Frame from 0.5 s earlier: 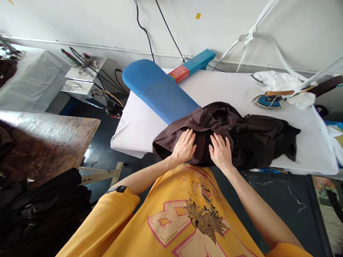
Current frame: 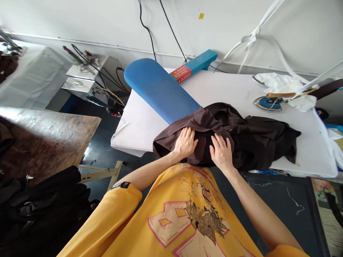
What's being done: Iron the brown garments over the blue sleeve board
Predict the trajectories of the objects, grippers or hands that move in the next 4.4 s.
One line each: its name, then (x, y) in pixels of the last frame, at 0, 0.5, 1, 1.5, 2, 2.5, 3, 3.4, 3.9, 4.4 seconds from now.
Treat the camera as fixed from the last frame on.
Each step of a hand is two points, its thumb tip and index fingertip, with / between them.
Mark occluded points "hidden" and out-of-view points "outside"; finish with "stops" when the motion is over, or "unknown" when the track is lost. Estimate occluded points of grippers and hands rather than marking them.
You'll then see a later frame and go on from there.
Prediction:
left hand: (198, 140)/(195, 130) (197, 136)/(193, 132) (195, 142)/(196, 133) (195, 137)/(193, 131) (195, 136)/(194, 130) (195, 138)/(197, 133) (197, 140)/(200, 135) (195, 139)/(198, 135) (198, 142)/(200, 133) (196, 139)/(196, 130)

